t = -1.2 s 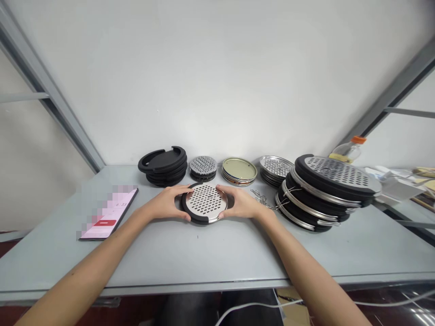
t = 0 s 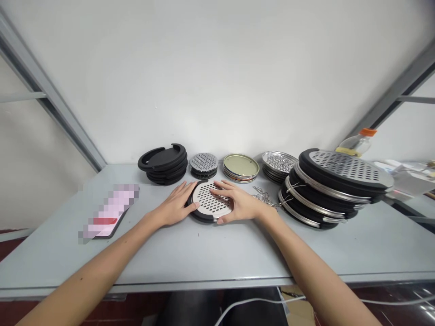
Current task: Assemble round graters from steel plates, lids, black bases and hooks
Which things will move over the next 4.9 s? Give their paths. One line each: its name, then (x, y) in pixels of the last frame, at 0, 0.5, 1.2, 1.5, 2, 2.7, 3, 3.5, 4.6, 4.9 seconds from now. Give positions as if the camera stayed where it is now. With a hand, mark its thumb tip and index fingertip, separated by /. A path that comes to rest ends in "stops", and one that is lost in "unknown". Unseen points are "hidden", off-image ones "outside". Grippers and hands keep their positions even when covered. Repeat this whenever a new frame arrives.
round steel grater with black base: (212, 201) (208, 201) (209, 202) (208, 201) (207, 201) (207, 200) (206, 197) (201, 190) (208, 201) (205, 208)
left hand: (198, 205)/(196, 182) (200, 219)/(201, 182) (197, 220)/(200, 183) (197, 220)/(200, 183) (195, 219)/(199, 182) (199, 223)/(202, 187) (197, 217)/(201, 187) (189, 196)/(198, 184) (201, 228)/(204, 181) (196, 239)/(207, 190)
right hand: (221, 226)/(210, 190) (215, 229)/(207, 190) (222, 223)/(216, 183) (220, 221)/(215, 184) (220, 220)/(216, 182) (217, 223)/(213, 183) (216, 221)/(213, 182) (221, 191)/(216, 178) (223, 179)/(224, 192) (220, 185)/(225, 200)

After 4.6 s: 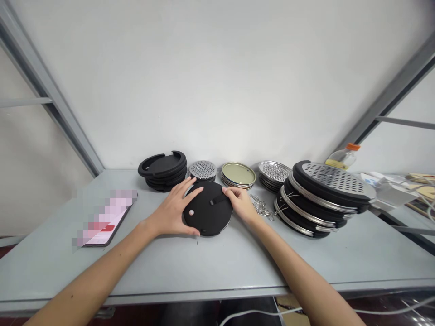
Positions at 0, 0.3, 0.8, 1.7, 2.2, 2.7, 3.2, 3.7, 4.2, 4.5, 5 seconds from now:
round steel grater with black base: (207, 209) (204, 215) (201, 217) (202, 215) (198, 214) (199, 216) (204, 214) stops
left hand: (200, 236)/(204, 189) (195, 247)/(206, 198) (189, 245)/(203, 200) unknown
right hand: (223, 188)/(223, 200) (220, 193)/(224, 208) (215, 202)/(212, 203) (212, 236)/(209, 194) (219, 220)/(216, 189) (213, 211)/(209, 196) (242, 191)/(237, 189) (237, 202)/(233, 199) (246, 194)/(238, 192) (248, 204)/(241, 200) (244, 203)/(239, 199)

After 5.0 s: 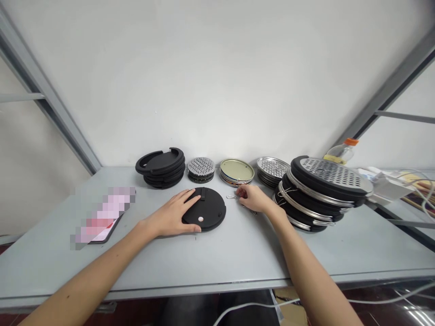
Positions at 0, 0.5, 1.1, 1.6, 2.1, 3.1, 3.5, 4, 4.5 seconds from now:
round steel grater with black base: (203, 209) hidden hidden (203, 209) (206, 212) (212, 220) stops
small metal wire hook: (232, 197) (232, 197) (233, 197) (228, 193) (235, 187) (222, 194) (209, 197) (204, 197) (204, 199)
right hand: (243, 199)/(237, 195) (243, 197)/(242, 199) (240, 197)/(241, 198) (228, 192)/(228, 193) (237, 189)/(236, 190) (223, 189)/(221, 184) (214, 198)/(214, 195) (209, 199)/(205, 197) (208, 201)/(205, 198)

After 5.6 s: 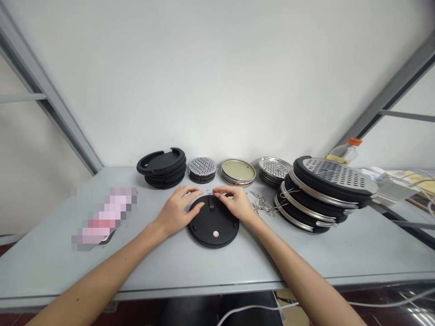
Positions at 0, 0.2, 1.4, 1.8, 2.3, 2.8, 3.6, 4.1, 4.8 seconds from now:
left hand: (200, 203)/(205, 193) (201, 202)/(205, 192) (213, 202)/(209, 199) stops

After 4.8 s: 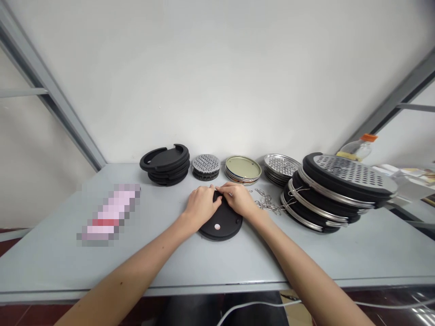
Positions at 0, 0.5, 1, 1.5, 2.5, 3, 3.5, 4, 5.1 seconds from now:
round steel grater with black base: (220, 215) (219, 214) (218, 215) (218, 214) (217, 215) (216, 215) (216, 216) (218, 218) (211, 210)
small metal wire hook: hidden hidden hidden hidden hidden hidden hidden (224, 192) (212, 185)
left hand: (218, 197)/(215, 189) (218, 197)/(216, 191) (218, 197)/(216, 191) (218, 197)/(216, 191) (218, 198)/(217, 193) (219, 198)/(219, 193) (220, 199)/(220, 195) (219, 200)/(222, 195) (206, 245)/(219, 198)

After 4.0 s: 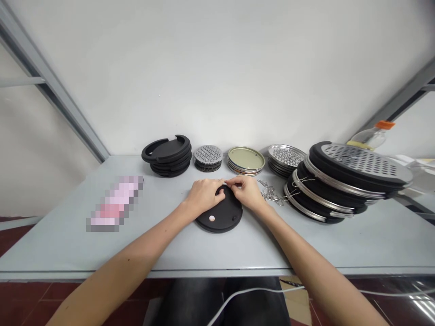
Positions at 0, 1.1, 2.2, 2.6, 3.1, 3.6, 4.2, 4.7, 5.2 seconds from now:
round steel grater with black base: (219, 207) (212, 200) (207, 181) (215, 176) (215, 172) (206, 178) (219, 171) (215, 175) (221, 168)
small metal wire hook: (226, 183) (213, 175) hidden hidden hidden (193, 205) (213, 171) (220, 164) (221, 166)
left hand: (220, 190)/(223, 186) (207, 233)/(220, 188) (198, 183)/(205, 170) (200, 181)/(200, 166) (197, 172)/(201, 174) (189, 168)/(194, 174) (193, 172)/(190, 159) (197, 176)/(198, 166) (186, 170)/(193, 164)
right hand: (232, 185)/(223, 184) (228, 180)/(222, 178) (222, 187)/(221, 177) (233, 173)/(229, 168) (237, 167)/(229, 168) (224, 192)/(224, 164) (230, 177)/(227, 167) (237, 169)/(224, 167) (242, 170)/(234, 160)

